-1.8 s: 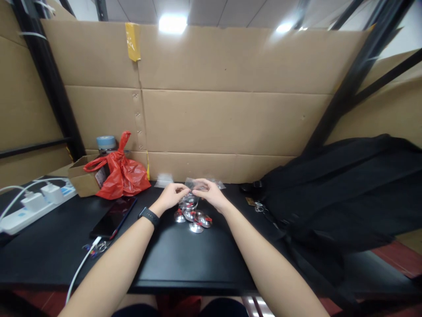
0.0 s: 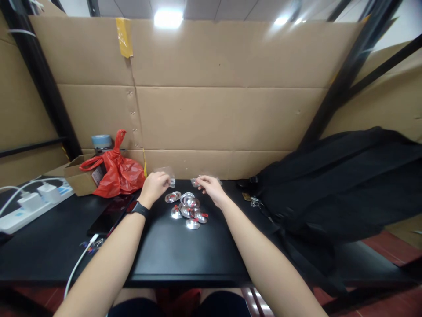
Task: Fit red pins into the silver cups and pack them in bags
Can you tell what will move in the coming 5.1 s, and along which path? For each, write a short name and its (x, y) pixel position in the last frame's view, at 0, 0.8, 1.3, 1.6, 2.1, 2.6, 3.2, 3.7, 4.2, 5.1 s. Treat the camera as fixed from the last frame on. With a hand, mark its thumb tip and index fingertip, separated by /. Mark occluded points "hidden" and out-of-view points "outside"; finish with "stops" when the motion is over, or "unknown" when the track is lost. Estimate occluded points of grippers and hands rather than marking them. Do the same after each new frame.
small clear plastic bag: hidden (201, 182) (196, 186) (195, 187) (195, 188) (194, 187) (185, 187) (188, 192) (191, 191) (195, 180)
left hand: (167, 183)/(169, 185) (163, 187)/(167, 182) (164, 188)/(166, 184) (164, 188)/(166, 184) (164, 188)/(165, 184) (163, 188)/(164, 181) (163, 189)/(165, 178) (163, 189)/(166, 179) (163, 189)/(166, 180) (181, 192)/(188, 180)
right hand: (196, 180)/(196, 182) (200, 194)/(195, 189) (200, 194)/(194, 190) (203, 196)/(195, 185) (202, 194)/(194, 185) (199, 190)/(196, 186) (192, 184)/(192, 185) (192, 183)/(190, 184) (194, 180)/(194, 182) (203, 172)/(202, 175)

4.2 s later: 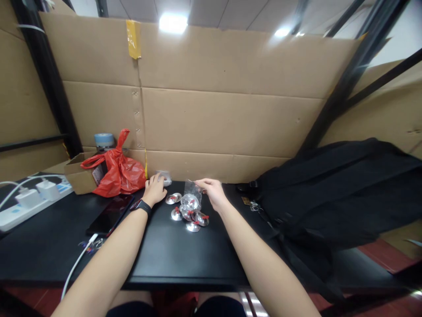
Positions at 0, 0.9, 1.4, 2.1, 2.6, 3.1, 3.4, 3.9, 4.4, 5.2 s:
small clear plastic bag: (192, 193) (197, 182) (180, 179) (164, 176) (165, 177) (165, 177) (165, 177) (165, 177) (165, 177) hidden
small clear plastic bag: hidden hidden hidden (203, 185) (203, 185) (193, 191) (191, 197) (186, 203) (186, 197) (197, 182)
left hand: (163, 190)/(166, 181) (182, 193)/(190, 181) (179, 189)/(182, 190) (164, 187)/(168, 183) (164, 188)/(167, 183) (164, 189)/(167, 181) (164, 190)/(168, 182) (164, 190)/(168, 182) (165, 190)/(169, 182) (170, 189)/(175, 182)
right hand: (196, 182)/(195, 184) (205, 175)/(204, 178) (202, 179)/(200, 181) (204, 194)/(202, 187) (205, 185)/(203, 186) (196, 183)/(194, 182) (192, 187)/(190, 186) (192, 197)/(186, 198) (189, 191)/(189, 186) (204, 177)/(208, 175)

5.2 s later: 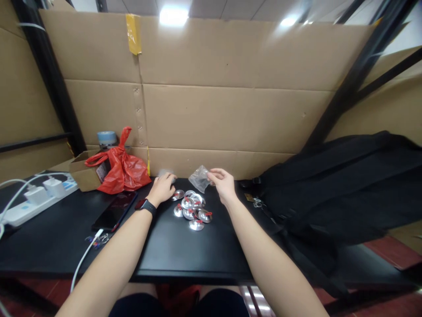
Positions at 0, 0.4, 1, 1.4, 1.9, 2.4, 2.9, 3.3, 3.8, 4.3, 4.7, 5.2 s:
small clear plastic bag: (200, 179) (199, 182) (167, 174) (169, 174) (170, 173) (170, 173) (170, 173) hidden hidden hidden hidden hidden
small clear plastic bag: (219, 182) (219, 182) (219, 182) (215, 182) (208, 185) (195, 184) (202, 177) (198, 181) (197, 181) (170, 176) stops
round silver cup: hidden hidden hidden hidden hidden (196, 185) (205, 195) (205, 195) (205, 195) (205, 195) (206, 193) (202, 186)
left hand: (172, 186)/(177, 179) (188, 188)/(196, 179) (168, 181)/(170, 182) (173, 183)/(173, 182) (173, 182)/(173, 182) (172, 183)/(172, 181) (170, 184)/(171, 180) (175, 187)/(180, 177) (194, 191)/(196, 191) (169, 182)/(169, 181) (175, 184)/(174, 183) (178, 184)/(180, 180)
right hand: (207, 173)/(211, 172) (204, 176)/(207, 173) (209, 180)/(207, 178) (215, 185)/(211, 178) (208, 185)/(208, 182) (198, 178)/(201, 181) (210, 169)/(211, 172) (206, 171)/(207, 175) (199, 175)/(200, 179) (204, 175)/(202, 180) (204, 197)/(201, 192) (201, 187)/(201, 188)

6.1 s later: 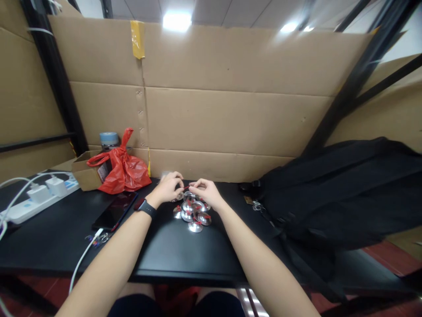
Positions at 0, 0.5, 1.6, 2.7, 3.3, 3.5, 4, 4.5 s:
round silver cup: (193, 188) (209, 190) hidden hidden hidden hidden hidden hidden
round silver cup: (176, 196) (176, 196) (187, 185) hidden hidden hidden hidden hidden
round silver cup: hidden hidden hidden (177, 195) (190, 189) (203, 186) (209, 194) hidden
red pin: hidden hidden hidden hidden (187, 188) (176, 186) (166, 194) (166, 195)
left hand: (182, 188)/(181, 190) (176, 199)/(176, 195) (188, 188)/(189, 186) (178, 196)/(178, 197) (188, 190)/(188, 192) (174, 187)/(173, 189) (167, 193)/(165, 194) (178, 189)/(177, 191)
right hand: (190, 189)/(195, 189) (205, 192)/(207, 192) (188, 189)/(193, 181) (209, 194)/(209, 195) (185, 195)/(185, 185) (197, 190)/(199, 183) (207, 199)/(203, 194) (203, 192)/(198, 192)

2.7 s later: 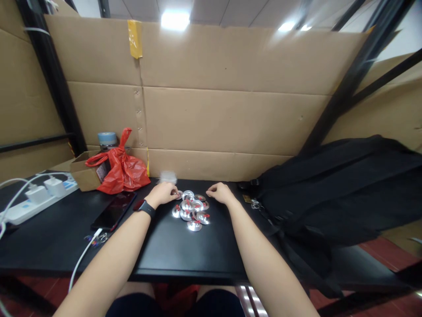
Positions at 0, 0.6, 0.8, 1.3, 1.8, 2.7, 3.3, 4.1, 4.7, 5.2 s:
round silver cup: (177, 195) (190, 188) (202, 185) (209, 192) hidden hidden hidden hidden hidden hidden
red pin: hidden (186, 187) (175, 185) (165, 194) (166, 194) (166, 195) (166, 195) hidden hidden hidden
left hand: (177, 195)/(177, 196) (187, 189)/(187, 191) (174, 187)/(172, 188) (166, 192)/(165, 194) (177, 188)/(177, 190) (175, 183)/(173, 184) (166, 195)/(166, 192) (185, 191)/(186, 189) (191, 190)/(192, 188) (191, 208)/(193, 205)
right hand: (208, 193)/(208, 194) (184, 195)/(184, 184) (196, 190)/(198, 182) (207, 197)/(203, 193) (202, 191)/(197, 191) (195, 192)/(194, 193) (209, 188)/(210, 188) (180, 205)/(181, 195) (187, 184)/(186, 180) (201, 188)/(195, 186)

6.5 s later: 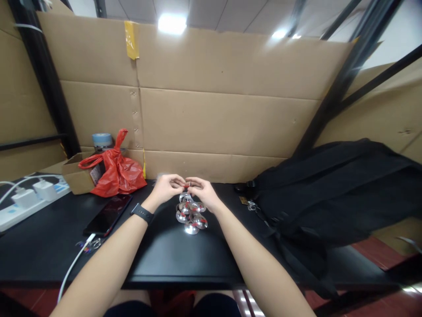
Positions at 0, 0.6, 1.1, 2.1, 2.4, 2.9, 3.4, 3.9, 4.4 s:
round silver cup: (188, 185) (207, 194) (207, 195) (208, 194) (209, 196) hidden hidden hidden hidden
round silver cup: hidden hidden hidden hidden (184, 203) (186, 201) (188, 194) (190, 185) (204, 187)
red pin: (185, 185) (160, 191) (164, 196) (166, 196) hidden hidden hidden hidden hidden
red pin: hidden hidden hidden hidden hidden (189, 197) (190, 190) (189, 183) (166, 188)
left hand: (184, 189)/(184, 184) (162, 191)/(162, 191) (166, 201)/(166, 196) (168, 201)/(168, 198) (186, 203)/(186, 200) (190, 195)/(188, 195) (189, 188)/(188, 189) (188, 187)/(188, 187) (166, 190)/(164, 193)
right hand: (188, 189)/(186, 180) (206, 197)/(205, 192) (207, 199)/(207, 195) (208, 201)/(206, 193) (207, 202)/(205, 196) (188, 206)/(188, 198) (186, 203)/(187, 194) (187, 189)/(186, 181) (201, 192)/(202, 182)

